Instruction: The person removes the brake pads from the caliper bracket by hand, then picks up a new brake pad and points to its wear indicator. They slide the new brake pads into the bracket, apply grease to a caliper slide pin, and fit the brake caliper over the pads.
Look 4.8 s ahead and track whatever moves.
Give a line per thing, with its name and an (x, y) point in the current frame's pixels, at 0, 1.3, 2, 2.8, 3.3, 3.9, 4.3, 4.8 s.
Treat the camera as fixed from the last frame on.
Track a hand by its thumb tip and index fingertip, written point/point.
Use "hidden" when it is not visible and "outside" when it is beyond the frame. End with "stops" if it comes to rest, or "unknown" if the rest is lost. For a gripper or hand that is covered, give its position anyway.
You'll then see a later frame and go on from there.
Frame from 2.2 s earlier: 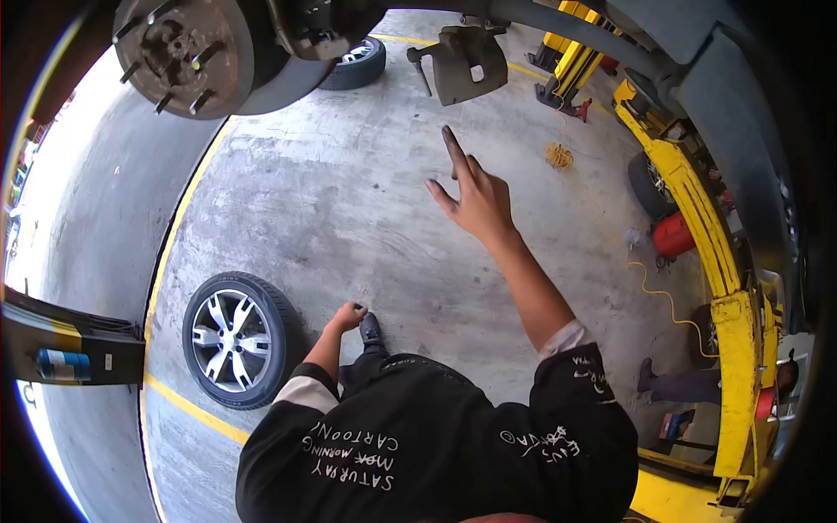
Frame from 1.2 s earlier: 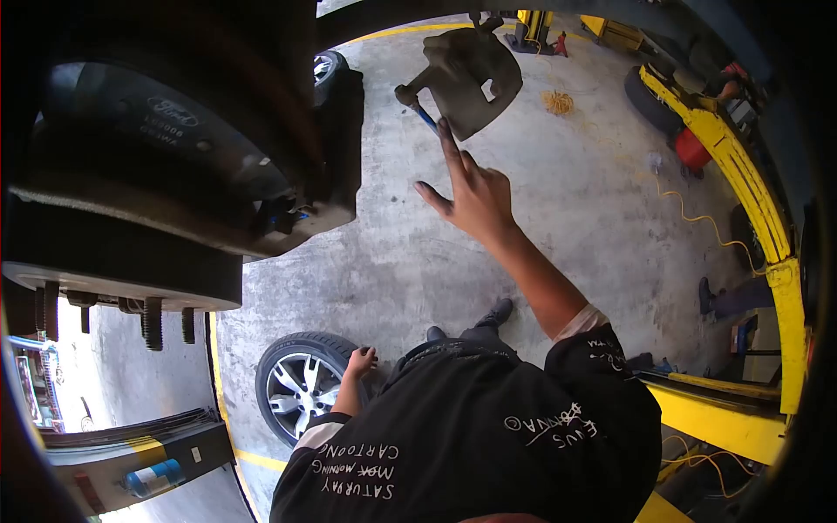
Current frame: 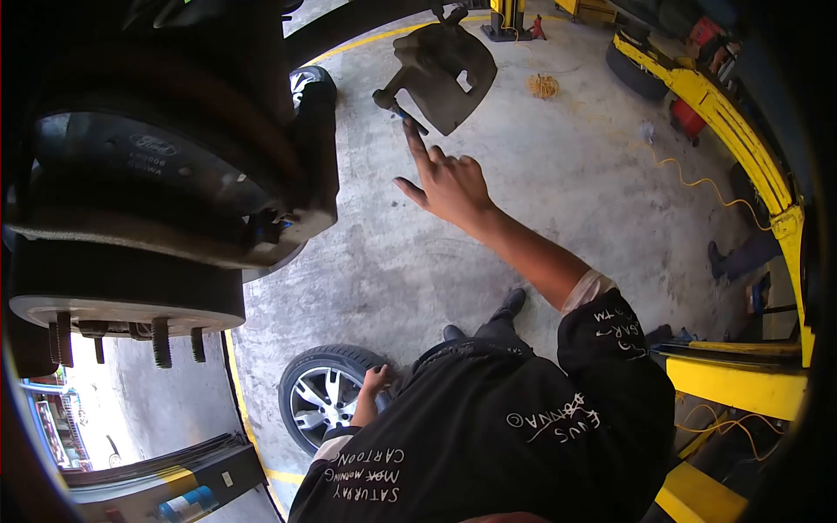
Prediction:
left hand: (387, 363)/(387, 368) (391, 369)/(389, 373) (393, 371)/(390, 375) (402, 328)/(403, 328) (434, 279)/(429, 263) (381, 240)/(391, 205) (485, 217)/(459, 172) (324, 113)/(308, 97)
right hand: (403, 181)/(414, 124) (452, 174)/(427, 138) (460, 177)/(443, 137) (320, 77)/(296, 35) (309, 81)/(321, 15) (495, 80)/(398, 87) (523, 267)/(504, 250) (308, 103)/(282, 117)

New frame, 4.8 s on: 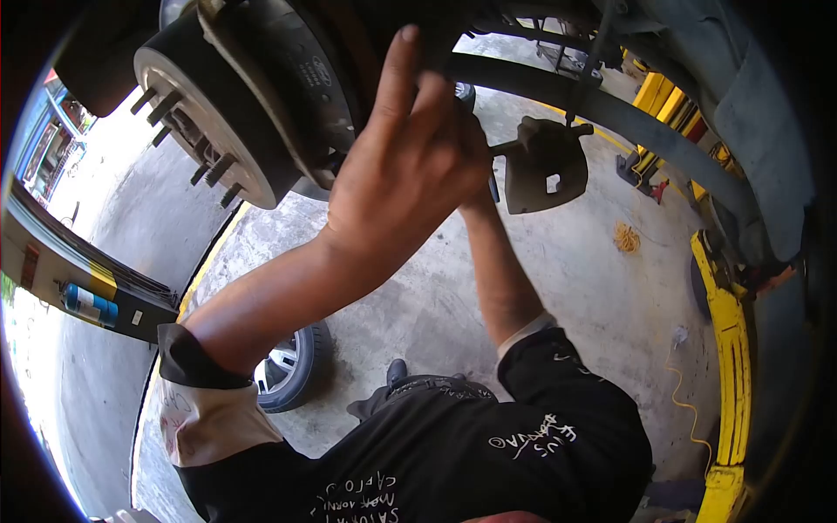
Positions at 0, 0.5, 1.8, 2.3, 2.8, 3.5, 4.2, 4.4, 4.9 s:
left hand: (431, 132)/(430, 115) (446, 134)/(437, 113) (444, 154)/(434, 133) (444, 149)/(436, 133) (462, 145)/(454, 136) (455, 154)/(454, 148) (464, 159)/(458, 150) (445, 167)/(439, 150) (452, 142)/(459, 116)
right hand: (431, 115)/(409, 110) (426, 85)/(443, 56) (393, 84)/(392, 40) (432, 77)/(410, 31) (442, 78)/(429, 52) (390, 55)/(419, 56) (498, 75)/(514, 72) (646, 194)/(660, 202) (492, 115)/(460, 110)

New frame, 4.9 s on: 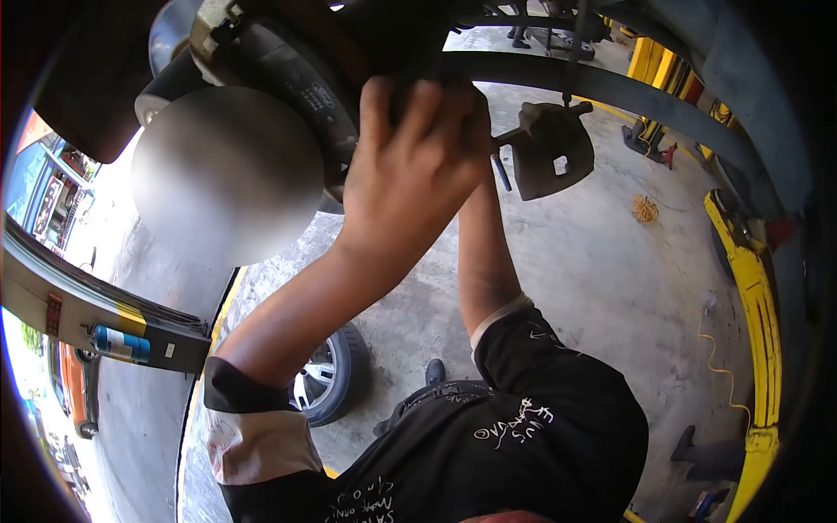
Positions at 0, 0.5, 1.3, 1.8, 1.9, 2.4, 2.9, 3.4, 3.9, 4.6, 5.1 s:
metal caliper slide pin: hidden (517, 96) (575, 368) (567, 460) (557, 471) (593, 489) (621, 510) outside hidden hidden hidden
left hand: (457, 142)/(460, 116) (488, 266)/(499, 261) (539, 354)/(559, 344) (548, 461)/(549, 455) (543, 471)/(546, 464) (584, 487)/(587, 480) (615, 508)/(618, 501) outside unknown
right hand: (491, 108)/(461, 108) (494, 98)/(486, 116) (577, 343)/(556, 353) outside unknown

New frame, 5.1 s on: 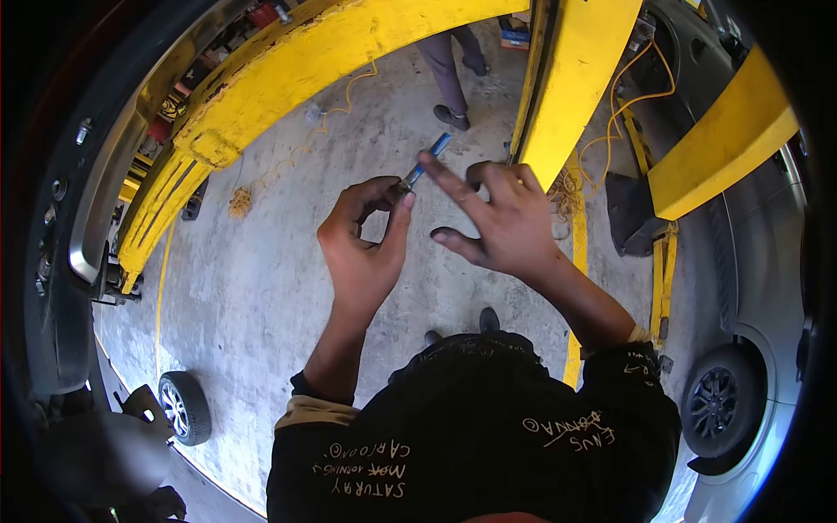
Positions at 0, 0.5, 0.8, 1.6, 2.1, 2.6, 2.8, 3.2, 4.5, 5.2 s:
metal caliper slide pin: (421, 166) (424, 165) (427, 169) (427, 179) (430, 181) (446, 197) (436, 181) (421, 163) (438, 158) (328, 234)
left hand: (407, 199)/(392, 185) (406, 197)/(403, 187) (396, 197)/(421, 199) (418, 217)/(404, 205) (420, 217)/(406, 202) (427, 221)/(430, 201) (419, 212)/(408, 191) (390, 185)/(414, 193) (405, 185)/(433, 194) (336, 271)/(335, 265)
right hand: (433, 239)/(424, 160) (435, 234)/(431, 153) (443, 232)/(431, 157) (465, 230)/(461, 154) (460, 237)/(447, 158) (462, 239)/(452, 173) (470, 221)/(463, 154) (454, 204)/(436, 142) (472, 170)/(463, 105) (398, 152)/(345, 220)

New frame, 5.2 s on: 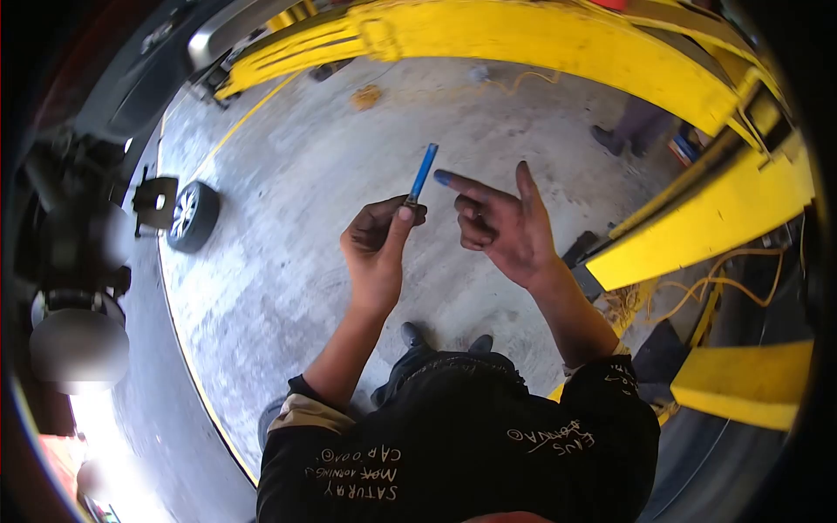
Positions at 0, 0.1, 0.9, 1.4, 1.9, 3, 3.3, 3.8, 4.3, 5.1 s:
metal caliper slide pin: (422, 177) (394, 191) (183, 309) (159, 286) (115, 231) (100, 250) (100, 257) (99, 257) (103, 255) (109, 251)
left hand: (406, 210)/(408, 204) (381, 225)/(377, 218) (193, 316)/(193, 310) (170, 292)/(157, 289) (155, 278)/(135, 276) (166, 316)/(151, 317) (165, 320)/(151, 324) (165, 303)/(149, 305) (167, 326)/(154, 331) (162, 303)/(143, 300)
right hand: (528, 160)/(444, 177) (467, 164)/(397, 201) (201, 292)/(216, 316) (164, 279)/(166, 296) (117, 219)/(122, 218) (102, 247)/(110, 251) (96, 252)/(105, 260) (96, 250)/(108, 259) (100, 259)/(109, 265) (111, 249)/(113, 254)

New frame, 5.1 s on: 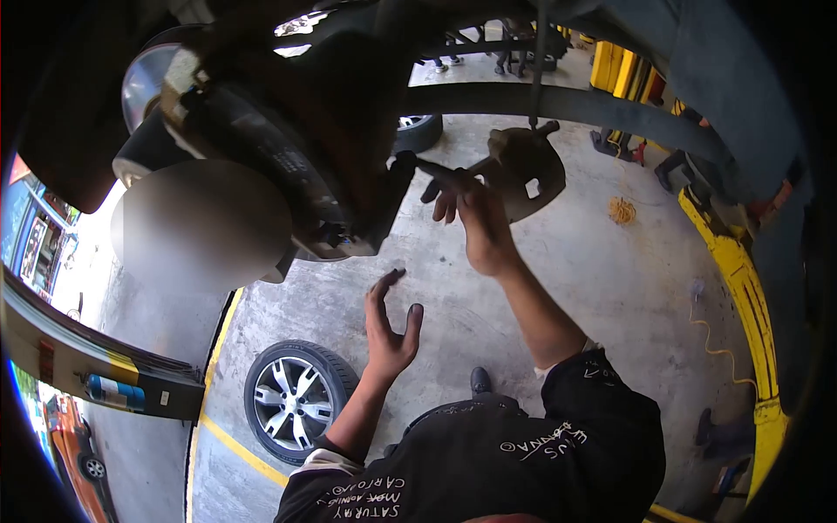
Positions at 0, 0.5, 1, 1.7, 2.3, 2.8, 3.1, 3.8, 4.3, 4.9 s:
left hand: (414, 307)/(392, 273) (482, 279)/(469, 244) (536, 207)/(547, 185) (522, 221)/(528, 207) (562, 283)/(570, 267) (681, 495)/(701, 497) (684, 505)/(701, 502) (670, 510)/(683, 506) (664, 512)/(677, 508) (651, 480)/(661, 473)
right hand: (465, 191)/(427, 171) (550, 297)/(527, 270) (577, 138)/(533, 119) (584, 162)/(540, 141) (609, 385)/(597, 375) unknown

